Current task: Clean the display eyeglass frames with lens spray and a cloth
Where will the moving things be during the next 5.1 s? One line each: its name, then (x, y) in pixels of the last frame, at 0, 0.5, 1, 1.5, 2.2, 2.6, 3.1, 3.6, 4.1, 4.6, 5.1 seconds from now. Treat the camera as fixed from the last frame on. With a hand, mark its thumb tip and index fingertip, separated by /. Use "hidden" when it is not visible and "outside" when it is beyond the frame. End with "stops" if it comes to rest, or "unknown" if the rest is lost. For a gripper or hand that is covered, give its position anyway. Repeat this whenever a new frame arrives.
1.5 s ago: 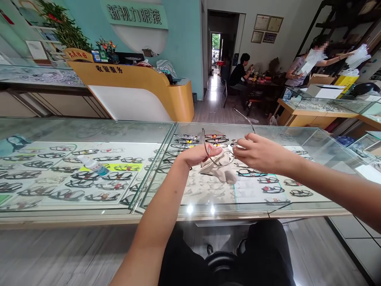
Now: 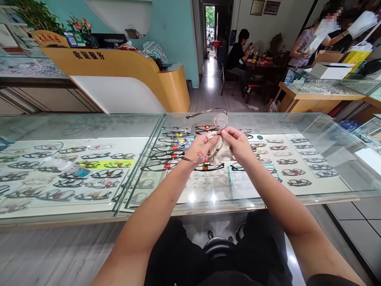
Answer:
round metal-frame eyeglasses: (218, 133) (219, 133) (221, 132) (219, 133) (218, 134) (232, 125) (233, 126) (221, 136) (222, 134) stops
white cleaning cloth: (218, 149) (218, 149) (220, 148) (219, 148) (213, 154) (213, 143) (215, 139) (221, 151) (221, 148) stops
left hand: (223, 138)/(223, 137) (227, 142)/(224, 136) (222, 137)/(223, 136) (227, 152)/(224, 138) (222, 142)/(211, 149) (213, 130)/(212, 137) (219, 136)/(217, 143) (224, 143)/(215, 156) (224, 142)/(219, 155) (226, 138)/(220, 147) (232, 146)/(227, 145)
right hand: (221, 131)/(220, 136) (220, 132)/(219, 135) (222, 130)/(221, 134) (222, 131)/(221, 136) (221, 135)/(215, 135) (234, 125)/(229, 124) (233, 130)/(237, 134) (223, 136)/(225, 140) (223, 134)/(223, 137) (222, 134)/(223, 137) (226, 132)/(224, 135)

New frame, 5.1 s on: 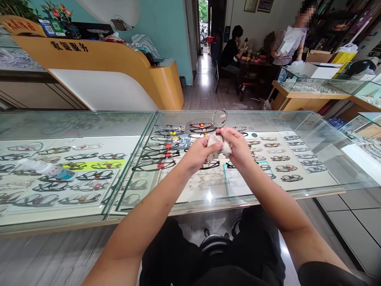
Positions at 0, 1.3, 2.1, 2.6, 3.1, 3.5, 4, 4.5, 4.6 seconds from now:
round metal-frame eyeglasses: (218, 130) (217, 131) (218, 130) (220, 129) (221, 129) (220, 130) (236, 127) (202, 152) (198, 153)
white cleaning cloth: (218, 146) (214, 149) (215, 148) (220, 146) (219, 146) (217, 146) (203, 139) (197, 149) (197, 148)
left hand: (227, 145)/(222, 144) (220, 134)/(215, 143) (223, 138)/(221, 137) (224, 142)/(223, 140) (224, 141)/(223, 140) (216, 132)/(216, 144) (202, 123)/(202, 135) (202, 134)/(202, 148) (205, 140)/(204, 149)
right hand: (220, 130)/(219, 133) (218, 130)/(215, 134) (220, 129)/(216, 134) (223, 127)/(220, 133) (222, 126)/(219, 131) (220, 129)/(220, 134) (227, 134)/(225, 131) (207, 154)/(199, 155) (206, 153)/(199, 155)

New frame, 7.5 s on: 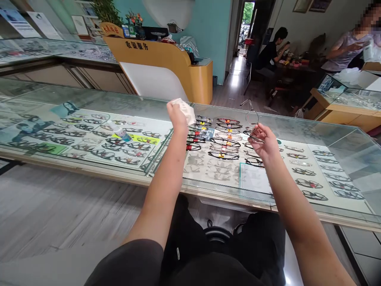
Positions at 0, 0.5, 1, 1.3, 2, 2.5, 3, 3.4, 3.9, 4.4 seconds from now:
round metal-frame eyeglasses: (255, 128) (256, 127) (264, 121) (258, 123) (238, 113) (240, 121) (240, 120) (242, 121) (241, 116) outside
white cleaning cloth: (184, 111) (175, 117) (167, 123) stops
left hand: (179, 102)/(178, 102) (165, 101)/(166, 103) (225, 120)/(222, 110) (248, 140)/(250, 136) (218, 109)/(215, 112) (225, 114)/(221, 114) (221, 119)/(220, 115) (230, 123)/(223, 112) (232, 121)/(220, 110) (275, 47)/outside
right hand: (257, 122)/(257, 127) (257, 123)/(258, 128) (266, 118)/(264, 121) (260, 122)/(258, 123) (251, 127)/(251, 116) (260, 125)/(260, 119) (263, 125)/(257, 121) (266, 126)/(261, 122) (249, 127)/(260, 117) (328, 44)/outside

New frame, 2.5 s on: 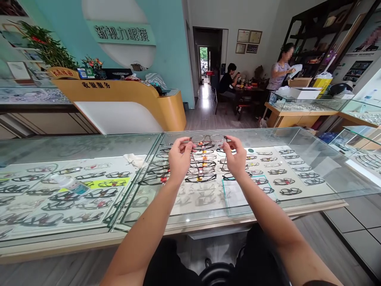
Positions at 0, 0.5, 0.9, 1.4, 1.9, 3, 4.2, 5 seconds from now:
round metal-frame eyeglasses: (208, 144) (208, 143) (209, 143) (206, 140) (211, 71) (209, 90) stops
left hand: (193, 141)/(190, 140) (191, 145)/(189, 142) (199, 148)/(191, 138) (200, 146)/(187, 138) (204, 98)/(160, 62) (203, 104)/(182, 84) (204, 103)/(188, 92) (204, 105)/(183, 91)
right hand: (225, 144)/(224, 138) (227, 144)/(222, 141) (229, 144)/(226, 141) (216, 148)/(224, 137) (232, 96)/(245, 68) (224, 106)/(232, 86) stops

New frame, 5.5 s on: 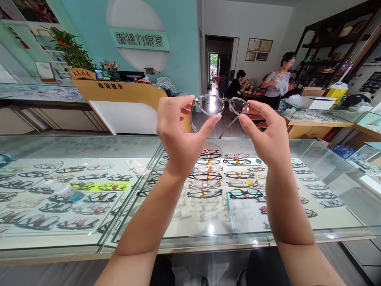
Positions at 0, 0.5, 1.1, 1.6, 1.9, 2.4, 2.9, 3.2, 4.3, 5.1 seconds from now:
left hand: (221, 117)/(195, 99) (218, 115)/(197, 97) (214, 118)/(192, 96) (214, 122)/(193, 96) (214, 121)/(196, 98) (215, 122)/(195, 100) (217, 120)/(193, 98) (217, 121)/(194, 98) (214, 116)/(202, 103) (213, 118)/(191, 91)
right hand: (239, 118)/(243, 103) (240, 117)/(252, 100) (237, 118)/(248, 93) (238, 116)/(250, 92) (236, 117)/(248, 92) (239, 117)/(251, 93) (236, 118)/(242, 100) (235, 118)/(240, 102) (240, 115)/(251, 94) (242, 116)/(248, 94)

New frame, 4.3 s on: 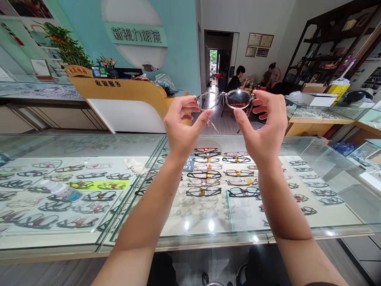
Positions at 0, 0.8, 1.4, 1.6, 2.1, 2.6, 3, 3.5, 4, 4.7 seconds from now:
round metal-frame eyeglasses: (223, 98) (219, 96) (217, 98) (218, 100) (218, 101) (219, 102) (223, 108) (226, 122) (225, 122) (223, 117)
left hand: (212, 114)/(198, 100) (210, 116)/(186, 87) (210, 115)/(182, 89) (212, 117)/(183, 89) (213, 118)/(183, 85) (216, 121)/(189, 88) (217, 124)/(197, 95) (225, 132)/(214, 108) (224, 134)/(209, 95) (220, 116)/(216, 125)
right hand: (238, 112)/(249, 90) (240, 114)/(246, 90) (252, 110)/(249, 85) (258, 103)/(247, 90) (256, 102)/(242, 93) (237, 107)/(237, 90) (243, 110)/(237, 96) (229, 123)/(228, 124) (225, 125)/(224, 126) (223, 121)/(222, 121)

